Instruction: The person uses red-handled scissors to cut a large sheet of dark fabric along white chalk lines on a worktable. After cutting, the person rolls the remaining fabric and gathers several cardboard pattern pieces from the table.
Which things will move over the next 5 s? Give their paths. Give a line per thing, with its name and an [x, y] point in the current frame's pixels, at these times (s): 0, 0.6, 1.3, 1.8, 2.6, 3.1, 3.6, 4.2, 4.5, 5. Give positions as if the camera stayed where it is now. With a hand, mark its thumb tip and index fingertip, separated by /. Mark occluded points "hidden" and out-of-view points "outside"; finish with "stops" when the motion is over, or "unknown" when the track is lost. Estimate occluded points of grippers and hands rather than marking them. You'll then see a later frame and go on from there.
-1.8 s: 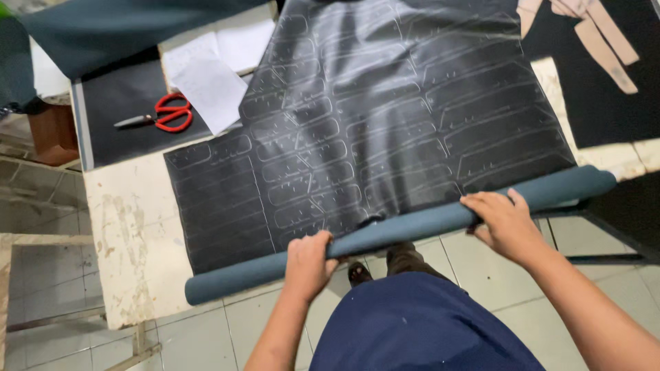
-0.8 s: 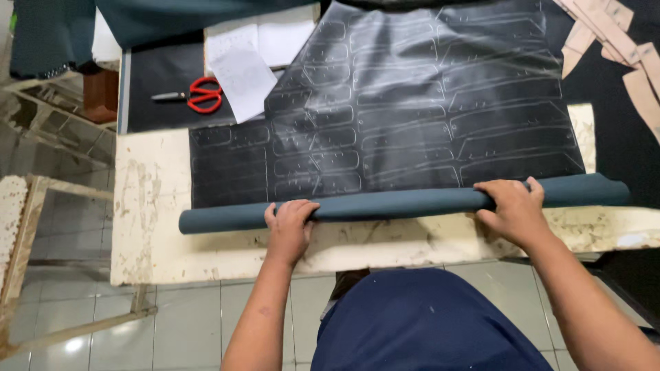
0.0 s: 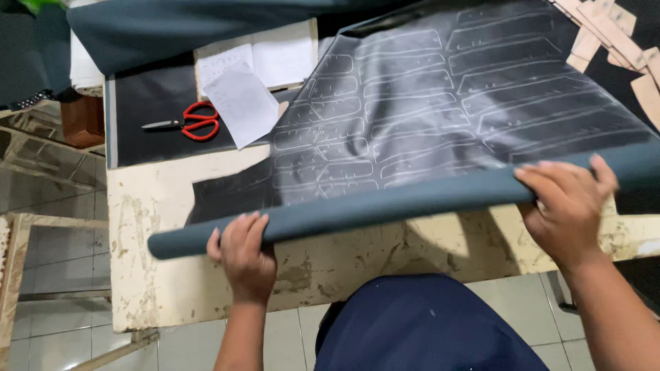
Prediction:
chalk-marked dark fabric sheet with teal backing: [412, 165] [427, 221] [436, 191] [433, 197] [430, 175] [426, 229] [420, 187] [413, 211] [407, 204] [362, 217]
left hand: [260, 236]/[265, 222] [293, 302]/[296, 282] [313, 126]/[286, 115] [259, 122]/[256, 124] [283, 231]/[291, 209] [286, 298]/[290, 269] [304, 254]/[296, 244] [336, 239]/[342, 238] [336, 214]/[346, 212] [234, 226]/[260, 188]
right hand: [521, 192]/[522, 181] [505, 281]/[499, 255] [482, 259]/[481, 233] [482, 259]/[480, 233] [506, 193]/[494, 179] [494, 273]/[485, 243] [468, 218]/[472, 183] [476, 229]/[482, 211] [488, 226]/[472, 204] [476, 251]/[467, 226]

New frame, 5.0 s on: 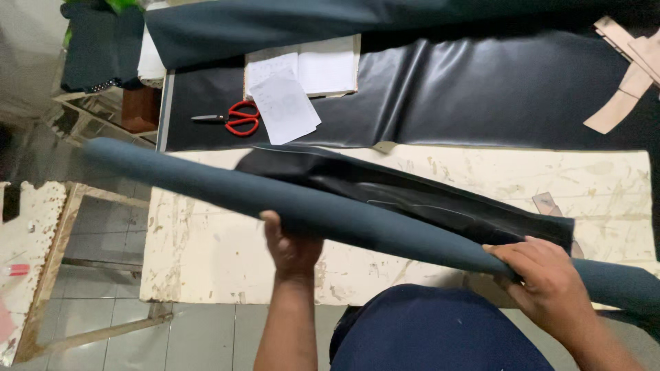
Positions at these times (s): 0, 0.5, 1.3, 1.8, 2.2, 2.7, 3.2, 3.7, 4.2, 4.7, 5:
chalk-marked dark fabric sheet with teal backing: [382, 225] [327, 275] [302, 274] [257, 296] outside outside [166, 351] [187, 302] [193, 312] [201, 278] [134, 296]
left hand: [264, 215]/[291, 185] [190, 308]/[203, 267] [170, 288]/[182, 259] [142, 338]/[173, 279] outside outside outside/[73, 356] [54, 311]/[103, 278] [95, 288]/[146, 255] outside/[302, 353] outside/[257, 340]
right hand: [492, 275]/[486, 249] [446, 269]/[451, 200] [477, 294]/[466, 256] [495, 270]/[490, 246] [492, 247]/[483, 235] [464, 207]/[426, 222] [458, 199]/[421, 191] [425, 297]/[429, 284] outside/[386, 356] outside outside/[386, 364]

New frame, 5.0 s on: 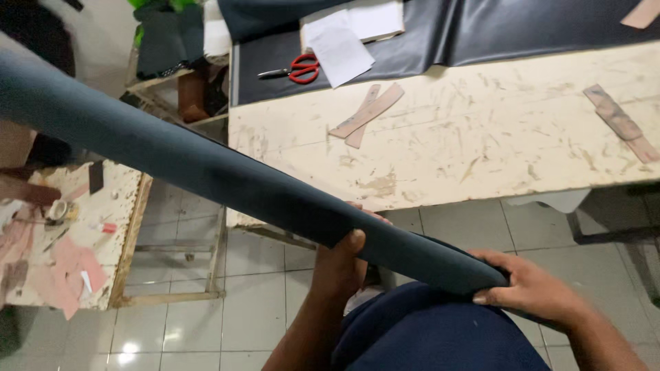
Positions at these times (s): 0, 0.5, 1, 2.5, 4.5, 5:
chalk-marked dark fabric sheet with teal backing: [247, 185] [254, 147] outside outside hidden hidden
left hand: [359, 233]/[360, 206] [379, 238]/[382, 205] [386, 203]/[385, 187] [453, 170]/[442, 169] unknown
right hand: [476, 296]/[463, 259] [395, 253]/[388, 214] [620, 263]/outside outside outside outside

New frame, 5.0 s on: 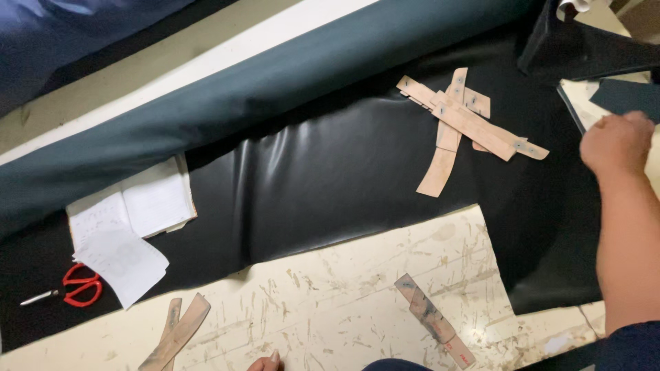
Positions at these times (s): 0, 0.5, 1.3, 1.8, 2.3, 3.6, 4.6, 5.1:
bunch of cardboard pattern strips: [462, 120] [467, 121] [446, 97] [444, 97] [399, 164] [326, 263] [178, 361] [186, 342]
pair of curved cardboard pattern pieces: [177, 332] [177, 332] [177, 332] [177, 332] [177, 332] [177, 332] [177, 332] [196, 317]
stained straight cardboard pattern strips: [433, 319] [433, 319] [433, 319] [433, 319] [433, 319] [433, 319] [439, 288] [412, 266]
thin yellow pen: [552, 127] [506, 130] hidden hidden hidden hidden hidden hidden
left hand: [281, 344]/[286, 360] [280, 347]/[287, 361] [282, 343]/[289, 357] [282, 345]/[290, 358] [310, 330]/[312, 325] [295, 369]/[303, 346] [199, 363]/[211, 343] [206, 344]/[178, 324]
right hand: [597, 120]/[602, 121] [486, 161]/[507, 131] [461, 119]/[484, 90] [459, 121]/[486, 94] [422, 190]/[425, 177] [359, 272]/[358, 254] [426, 309]/[450, 282] [394, 281]/[420, 266]

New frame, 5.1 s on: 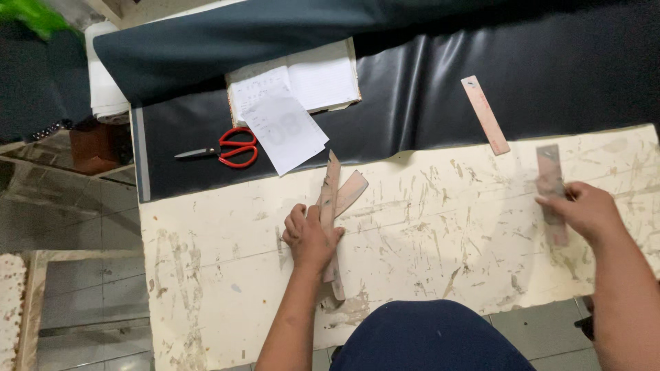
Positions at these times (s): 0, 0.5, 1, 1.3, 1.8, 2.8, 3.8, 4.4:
large teal and black fabric bolt: [382, 36] [382, 36] [382, 36] [382, 36] [382, 36] [392, 44] [346, 113] [416, 133]
bunch of cardboard pattern strips: [330, 222] [330, 213] [334, 208] [349, 205] [337, 213] stops
pair of curved cardboard pattern pieces: [340, 201] [342, 197] [340, 193] [353, 188] [299, 73] hidden hidden hidden
stained straight cardboard pattern strips: [552, 192] [501, 150] [343, 216] [355, 213] stops
thin yellow pen: hidden [520, 136] [474, 108] [444, 89] [392, 56] [584, 125] hidden hidden
left hand: [342, 231]/[318, 207] [345, 231]/[321, 212] [331, 205]/[337, 196] [338, 203]/[347, 200] [237, 184]/[248, 185] [232, 168]/[236, 180] [254, 269]/[263, 279] [260, 299]/[267, 311]
right hand: [536, 201]/[561, 193] [488, 153]/[509, 140] [360, 218]/[361, 199] [359, 226]/[363, 217] [370, 76]/[386, 64] [555, 111]/[563, 122] [556, 190]/[567, 197] [611, 233]/[619, 244]

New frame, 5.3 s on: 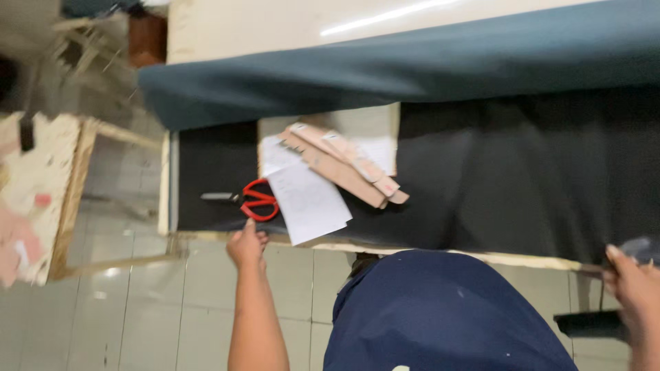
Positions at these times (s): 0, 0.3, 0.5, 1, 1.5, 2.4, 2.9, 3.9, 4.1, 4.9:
large teal and black fabric bolt: [412, 88] [362, 94] [357, 86] [328, 77] [334, 76] [333, 2] outside outside outside [359, 12]
open notebook: [328, 141] [328, 141] [328, 141] [328, 141] [328, 141] [328, 141] [338, 133] [348, 92] stops
loose white paper sheets: [308, 201] [308, 201] [308, 201] [308, 201] [308, 201] [308, 201] [308, 201] [308, 201] [318, 190] [322, 195]
thin yellow pen: hidden hidden [473, 109] [441, 64] [450, 69] outside [373, 92] outside outside [461, 40]
left hand: [250, 213]/[256, 224] [247, 214]/[257, 225] [246, 214]/[257, 227] [252, 213]/[260, 226] [260, 220]/[267, 230] [263, 212]/[261, 221] [313, 190]/[287, 161] [309, 191]/[288, 171] [315, 179]/[308, 173] [330, 110]/[341, 116]
right hand: [605, 246]/[597, 266] [539, 202]/[564, 204] [458, 129]/[474, 79] [420, 78]/[448, 27] [434, 81]/[454, 32] outside [360, 120]/[376, 86] outside outside [435, 48]/[453, 38]

